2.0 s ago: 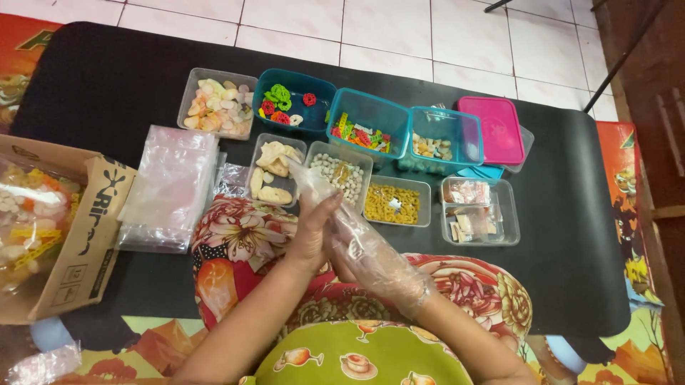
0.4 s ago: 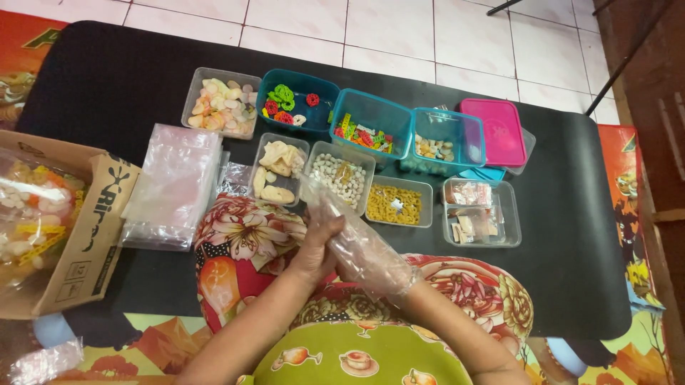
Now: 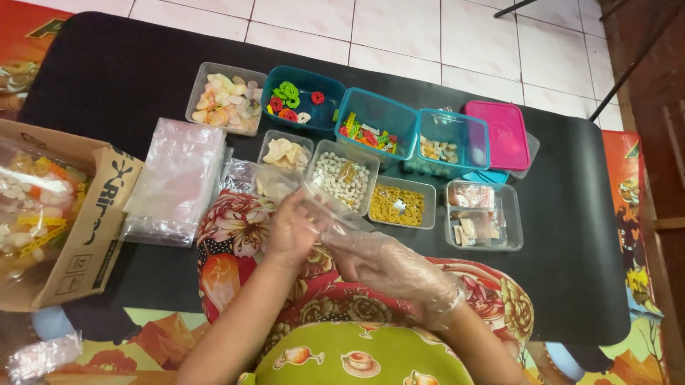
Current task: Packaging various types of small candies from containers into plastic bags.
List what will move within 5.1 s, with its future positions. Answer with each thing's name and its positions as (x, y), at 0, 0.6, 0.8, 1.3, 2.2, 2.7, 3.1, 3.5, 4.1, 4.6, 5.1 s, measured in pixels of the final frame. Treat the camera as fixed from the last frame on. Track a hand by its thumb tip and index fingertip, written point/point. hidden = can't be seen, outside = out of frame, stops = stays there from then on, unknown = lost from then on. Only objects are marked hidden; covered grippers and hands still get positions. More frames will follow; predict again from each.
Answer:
clear plastic bag: (305, 201) (278, 189) (262, 173) (193, 130) (187, 130) (195, 128) (202, 132) (207, 132) (204, 132) (241, 134) (247, 132)
beige oval cracker: (275, 198) (275, 198) (275, 198) (275, 198) (255, 190) (231, 87) (208, 83) (203, 93) (179, 129) (215, 127) (223, 124)
left hand: (301, 186)/(304, 191) (258, 174)/(277, 173) (246, 157)/(260, 161) (150, 114)/(176, 126) (147, 122)/(168, 125) (155, 123)/(179, 121) (163, 123)/(190, 115) (174, 125)/(196, 118) (163, 123)/(181, 116) (201, 126)/(221, 120) (206, 119)/(224, 115)
right hand: (359, 267)/(315, 240) (327, 230)/(289, 219) (310, 214)/(298, 203) (307, 184)/(304, 176) (272, 192)/(282, 195) (259, 108)/(254, 92) (243, 98)/(231, 87) (237, 107)/(225, 86) (318, 103)/(317, 95) (447, 168)/(450, 170) (443, 175)/(440, 168)

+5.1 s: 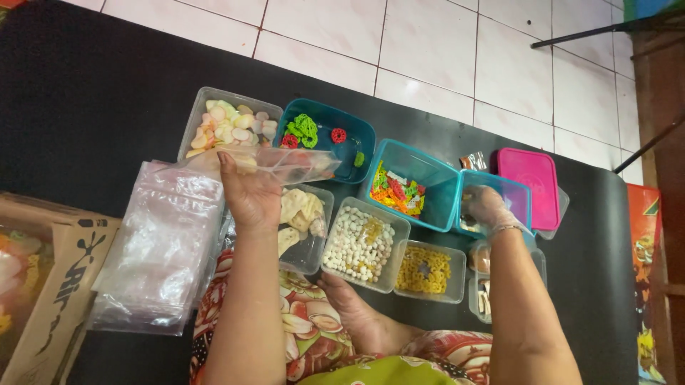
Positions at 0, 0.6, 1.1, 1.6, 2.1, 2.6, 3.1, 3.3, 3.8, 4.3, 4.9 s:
clear plastic bag: (265, 165) (278, 166) (291, 168) (285, 166) (282, 166) (283, 170) (288, 168) (288, 169) (289, 167) (283, 160) (279, 162)
small pale yellow candy: hidden hidden (407, 177) (347, 163) hidden hidden hidden hidden hidden hidden hidden
small yellow and white candy: hidden hidden hidden hidden hidden hidden hidden hidden (448, 166) (291, 170) (279, 167)
left hand: (216, 151)/(235, 139) (239, 152)/(256, 141) (251, 152)/(276, 150) (240, 149)/(275, 147) (234, 153)/(268, 152) (240, 158)/(269, 151) (244, 154)/(273, 149) (245, 153)/(273, 148) (246, 151)/(276, 148) (234, 154)/(276, 146) (229, 157)/(272, 145)
right hand: (461, 209)/(457, 198) (485, 203)/(485, 191) (385, 177)/(380, 160) (334, 164)/(321, 138) (428, 144)/(428, 136) (477, 203)/(470, 201) (466, 210)/(460, 202) (474, 209)/(472, 201) (426, 174)/(428, 153) (319, 157)/(316, 136) (320, 166)/(316, 137)

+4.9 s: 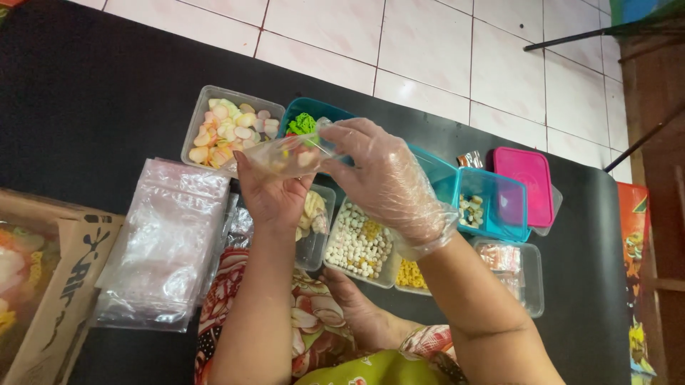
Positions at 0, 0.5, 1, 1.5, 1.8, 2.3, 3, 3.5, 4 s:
clear plastic bag: (280, 158) (284, 159) (285, 160) (290, 161) (284, 161) (250, 151) (236, 153) stops
small orange and white candy: hidden hidden hidden (474, 171) (351, 153) hidden hidden hidden hidden
red ring candy: hidden hidden hidden hidden hidden hidden hidden (339, 130) (293, 115)
left hand: (231, 151)/(274, 141) (235, 151)/(266, 145) (238, 147)/(268, 145) (241, 145)/(274, 145) (237, 148)/(272, 146) (190, 151)/(233, 137) (181, 151)/(226, 135) (190, 150)/(227, 134) (186, 148)/(223, 136)
right hand: (325, 160)/(322, 131) (471, 200)/(473, 194) (461, 207)/(456, 207) (463, 182)/(463, 160) (345, 162)/(345, 138) (308, 127)/(305, 116) (315, 140)/(318, 139) (329, 120)/(334, 107) (294, 122)/(286, 105)

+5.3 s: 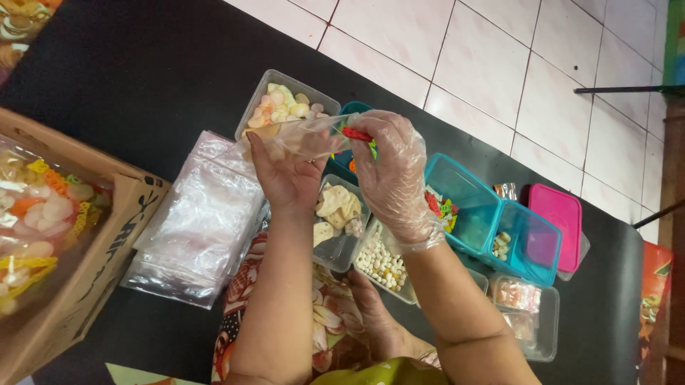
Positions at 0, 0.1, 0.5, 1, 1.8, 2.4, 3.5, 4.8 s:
red ring candy: (356, 135) (350, 141) (294, 154) (292, 151) (292, 151) (291, 151) (292, 149) (273, 147)
green ring candy: hidden hidden hidden hidden hidden hidden (386, 126) (297, 147)
left hand: (246, 129)/(282, 121) (247, 129)/(280, 121) (247, 131)/(279, 145) (250, 130)/(279, 126) (247, 130)/(282, 131) (249, 131)/(284, 128) (249, 129)/(283, 135) (227, 131)/(263, 131)
right hand: (351, 132)/(351, 123) (347, 140)/(347, 130) (364, 139)/(356, 128) (348, 144)/(348, 122) (367, 142)/(365, 120) (348, 139)/(344, 141) (387, 138)/(401, 122) (373, 140)/(372, 134)

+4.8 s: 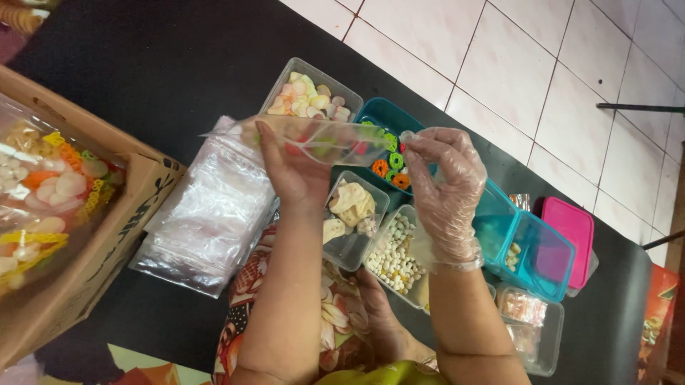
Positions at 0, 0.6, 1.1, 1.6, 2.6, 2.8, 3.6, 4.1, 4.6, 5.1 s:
clear plastic bag: (305, 139) (230, 146) (258, 144) (323, 136) (317, 159) (281, 139) (274, 123) (289, 131) (288, 126) (296, 133)
beige oval cracker: hidden (177, 142) (210, 121) (270, 123) (257, 126) (240, 126) hidden hidden hidden hidden
red ring candy: (296, 143) (227, 147) (257, 144) (314, 136) (307, 141) (279, 134) (274, 145) (283, 148) hidden hidden
green ring candy: hidden (257, 143) (287, 148) (342, 138) (308, 171) (275, 153) (254, 144) (266, 146) hidden hidden
green ring candy: (321, 145) (264, 140) (227, 147) (294, 150) (292, 164) (263, 150) hidden hidden hidden hidden
bunch of pastel round chips: hidden hidden hidden hidden hidden hidden (354, 45) (302, 108) (288, 120) (285, 135)
left hand: (252, 123)/(287, 126) (181, 153)/(180, 114) (206, 140)/(250, 100) (318, 140)/(278, 94) (281, 158)/(295, 117) (231, 133)/(259, 112) (223, 137)/(268, 121) (238, 132)/(276, 115) (236, 133)/(276, 111) (252, 128)/(288, 115)
right hand: (402, 147)/(403, 140) (339, 174)/(339, 166) (344, 170)/(342, 168) (363, 115)/(325, 99) (357, 110)/(330, 82) (327, 124)/(324, 122) (353, 63)/(357, 55) (315, 115)/(312, 104) (308, 117)/(315, 117) (351, 125)/(349, 102)

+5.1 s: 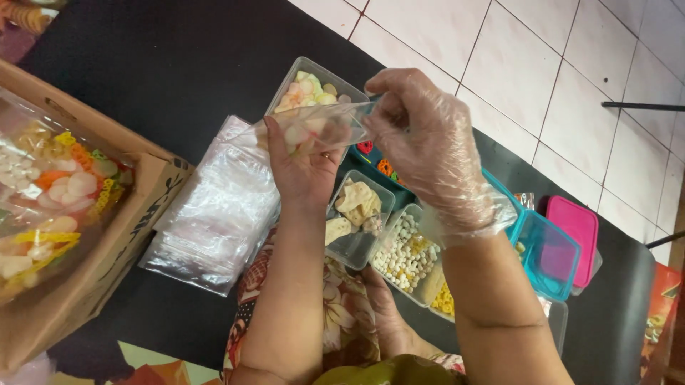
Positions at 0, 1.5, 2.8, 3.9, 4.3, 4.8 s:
clear plastic bag: (310, 128) (380, 179) (395, 173) (391, 169) (392, 167) (433, 169)
bunch of pastel round chips: (300, 130) (367, 172) (375, 163) hidden hidden hidden
bunch of colorful stick candies: hidden (438, 201) (501, 187) (443, 186) (437, 175) (421, 175)
left hand: (268, 123)/(302, 110) (343, 153)/(377, 151) (370, 143)/(386, 153) (358, 140)/(387, 152) (361, 143)/(389, 153) (366, 149)/(403, 159)
right hand: (371, 120)/(370, 97) (444, 205)/(446, 200) (496, 189)/(493, 181) (456, 195)/(445, 177) (442, 185)/(440, 163) (478, 196)/(474, 202)

